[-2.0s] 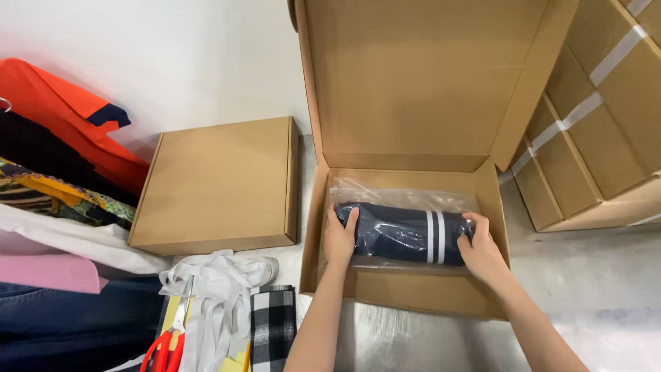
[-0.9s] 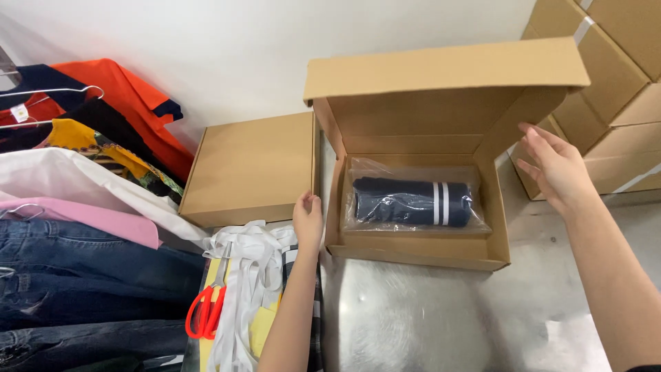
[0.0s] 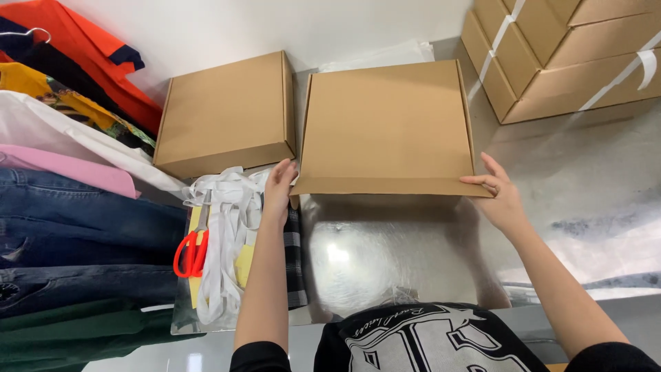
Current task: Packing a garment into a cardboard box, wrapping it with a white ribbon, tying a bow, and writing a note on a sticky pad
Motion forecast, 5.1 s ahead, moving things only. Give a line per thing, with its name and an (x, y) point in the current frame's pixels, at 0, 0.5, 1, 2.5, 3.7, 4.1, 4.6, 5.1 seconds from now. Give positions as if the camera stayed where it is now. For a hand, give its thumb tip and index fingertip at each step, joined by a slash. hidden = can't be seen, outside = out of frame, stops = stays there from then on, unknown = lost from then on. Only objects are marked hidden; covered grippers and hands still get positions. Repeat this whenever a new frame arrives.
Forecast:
brown cardboard mailer box: (384, 132) (384, 138) (386, 144) (416, 109) (415, 115) (416, 119) (431, 167) (403, 164)
left hand: (292, 166)/(288, 159) (296, 163)/(296, 161) (300, 149)/(300, 152) (283, 104)/(265, 86) (285, 113)/(276, 74) (293, 118)/(270, 84) (303, 188)/(274, 144) (332, 224)/(299, 196)
right hand: (467, 196)/(464, 180) (475, 153)/(472, 148) (459, 141)/(466, 146) (609, 38)/(529, 90) (528, 89)/(551, 34) (527, 99)/(554, 43) (548, 163)/(562, 98) (486, 183)/(491, 155)

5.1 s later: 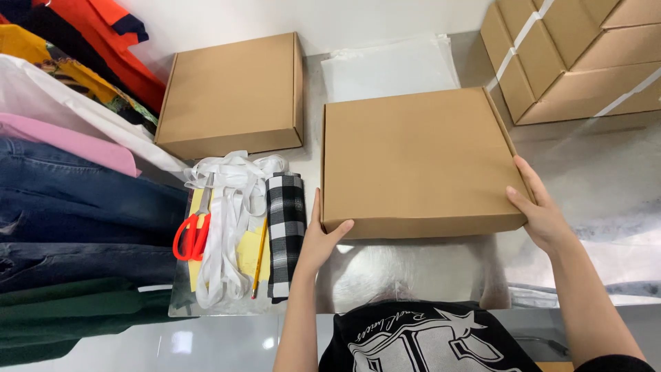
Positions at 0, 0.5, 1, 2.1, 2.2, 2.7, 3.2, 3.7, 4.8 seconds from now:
long white ribbon: hidden hidden hidden (218, 255) (215, 252) (153, 276) outside outside outside
left hand: (351, 221)/(315, 188) (350, 211)/(324, 196) (365, 204)/(360, 189) (218, 280)/(207, 277) (221, 279)/(210, 279) (127, 273)/(132, 267) outside unknown
right hand: (511, 188)/(516, 160) (487, 183)/(495, 163) (388, 251)/(366, 210) (324, 234)/(334, 201) (310, 231)/(323, 205) (238, 295)/(231, 285) (238, 345)/(229, 322) outside outside

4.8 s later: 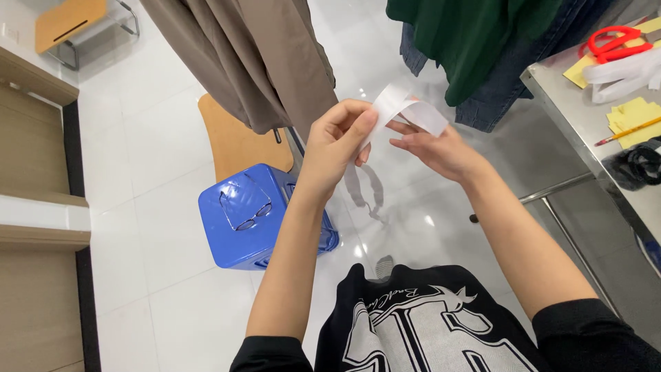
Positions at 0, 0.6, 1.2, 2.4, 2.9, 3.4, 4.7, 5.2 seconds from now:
long white ribbon: (403, 103) (423, 124) (423, 138) outside outside outside outside outside
left hand: (372, 113)/(379, 112) (365, 144)/(366, 152) (371, 163)/(370, 171) (604, 204)/(592, 206) outside outside outside outside
right hand: (397, 136)/(393, 96) (494, 62)/(453, 63) (484, 85)/(471, 54) unknown

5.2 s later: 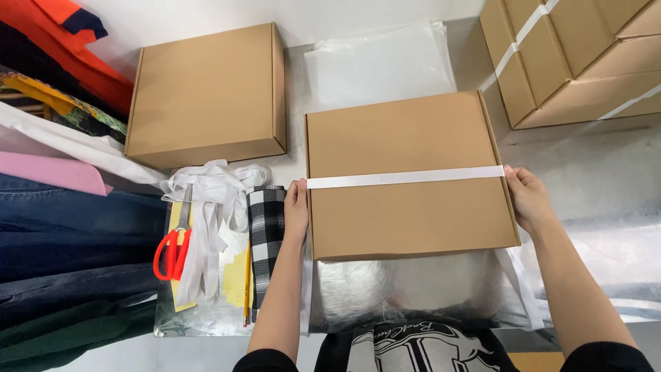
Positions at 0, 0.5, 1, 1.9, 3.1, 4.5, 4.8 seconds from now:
brown cardboard mailer box: (407, 176) (409, 176) (426, 209) (445, 150) (467, 160) (492, 180) (492, 180)
long white ribbon: (405, 178) (410, 179) (428, 214) (565, 241) (585, 246) (487, 254) (489, 243)
left hand: (302, 180)/(304, 197) (304, 186)/(311, 200) (310, 216)/(317, 229) (310, 195)/(304, 187) (313, 174)/(321, 194) (489, 253)/(485, 240) (504, 261)/(496, 241)
right hand: (506, 166)/(506, 180) (511, 167)/(509, 178) (535, 205)/(528, 214) (565, 167)/(589, 161) (590, 170)/(606, 171) (505, 233)/(500, 232) (451, 243)/(449, 254)

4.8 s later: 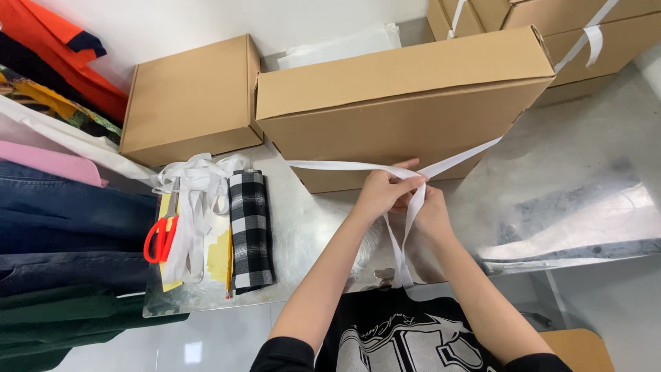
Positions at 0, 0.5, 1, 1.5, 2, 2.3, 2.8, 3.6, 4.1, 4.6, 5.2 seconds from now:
long white ribbon: (418, 176) (419, 180) (413, 181) (410, 179) (408, 180) (401, 184) (396, 181) (395, 182) (405, 182) (394, 176) (379, 160)
left hand: (429, 187)/(425, 174) (428, 183)/(426, 180) (395, 199)/(401, 179) (361, 168)/(396, 156) outside outside/(351, 25) (337, 33)/(317, 46) (355, 76)/(342, 65) (395, 136)/(391, 139) (374, 80)/(356, 92) (379, 66)/(366, 81)
right hand: (389, 181)/(389, 192) (436, 177)/(429, 189) (418, 179)/(423, 188) (416, 179)/(422, 186) (418, 181)/(421, 192) (418, 178)/(425, 195) (414, 176)/(429, 194) (416, 177)/(428, 194) (419, 180)/(419, 190) (395, 188)/(386, 198) (388, 189)/(384, 196)

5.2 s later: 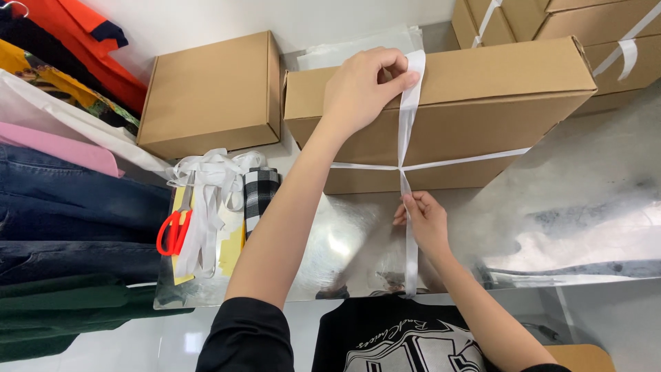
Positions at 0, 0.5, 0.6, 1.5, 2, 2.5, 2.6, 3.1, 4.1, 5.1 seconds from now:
brown cardboard mailer box: (434, 116) (434, 116) (434, 116) (434, 116) (434, 116) (434, 116) (434, 116) (433, 111) (434, 131) (431, 253)
long white ribbon: (402, 168) (402, 165) (404, 167) (424, 177) (406, 174) (403, 161) (404, 162) (403, 163) (388, 168) (433, 158)
left hand: (412, 74)/(398, 89) (419, 65)/(405, 80) (423, 70)/(409, 83) (414, 66)/(404, 77) (411, 69)/(404, 77) (406, 72)/(398, 82) (407, 73)/(399, 83) (437, 101)/(422, 51) (392, 104)/(383, 58) (384, 279)/(445, 210)
right hand: (407, 196)/(402, 204) (419, 200)/(412, 207) (427, 201)/(418, 208) (438, 196)/(432, 203) (399, 206)/(392, 212) (404, 185)/(397, 193) (403, 185)/(395, 192) (401, 189)/(393, 194) (415, 224)/(416, 224) (470, 76)/(449, 61)

